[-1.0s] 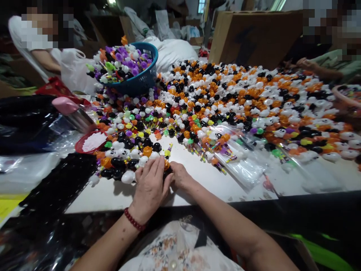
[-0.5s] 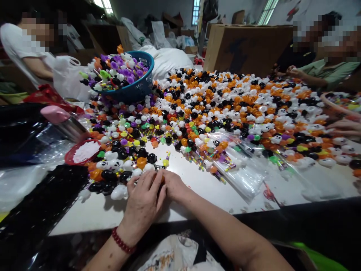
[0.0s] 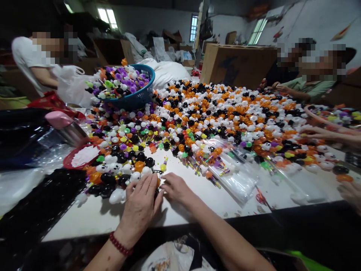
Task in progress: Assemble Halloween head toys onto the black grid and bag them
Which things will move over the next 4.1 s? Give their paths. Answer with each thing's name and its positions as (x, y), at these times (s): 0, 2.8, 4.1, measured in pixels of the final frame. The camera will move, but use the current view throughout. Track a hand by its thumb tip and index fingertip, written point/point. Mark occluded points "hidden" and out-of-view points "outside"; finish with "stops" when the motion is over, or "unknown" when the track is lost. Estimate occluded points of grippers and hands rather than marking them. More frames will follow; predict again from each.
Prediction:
left hand: (161, 189)/(159, 175) (164, 180)/(166, 167) (163, 183)/(162, 170)
right hand: (164, 184)/(160, 179) (176, 171)/(172, 167) (168, 174)/(166, 173)

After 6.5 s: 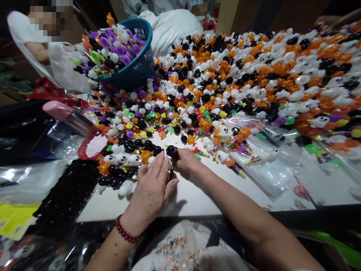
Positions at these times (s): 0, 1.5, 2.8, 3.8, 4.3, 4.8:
black grid with Halloween head toys: (131, 166) (148, 178) (147, 185) (147, 186) (140, 184) (141, 187)
right hand: (173, 161)/(170, 160) (143, 144)/(149, 137) (122, 164)/(131, 139) (135, 159)/(134, 143) (167, 157)/(167, 147) (185, 186)/(181, 178)

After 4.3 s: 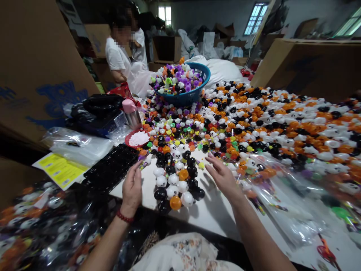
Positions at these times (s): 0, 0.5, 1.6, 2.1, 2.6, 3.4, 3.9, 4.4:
black grid with Halloween head toys: (175, 179) (176, 182) (174, 177) (174, 179) (176, 181) (184, 177) (191, 175) (180, 179)
left hand: (141, 170)/(143, 161) (156, 182)/(155, 173) (156, 184)/(156, 174) (156, 184)/(157, 174) (155, 184)/(157, 174) (191, 161)/(189, 164) (189, 162)/(189, 165) (186, 159)/(185, 161)
right hand: (206, 165)/(204, 158) (208, 197)/(205, 189) (188, 163)/(187, 165) (185, 156)/(185, 160) (204, 159)/(200, 153) (192, 174)/(189, 175) unknown

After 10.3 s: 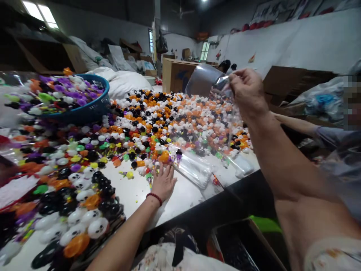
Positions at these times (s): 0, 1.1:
clear plastic bag: (210, 109) (192, 218)
left hand: (175, 177)/(174, 168) (169, 188)/(164, 197)
right hand: (230, 73)/(227, 74) (187, 200)/(197, 201)

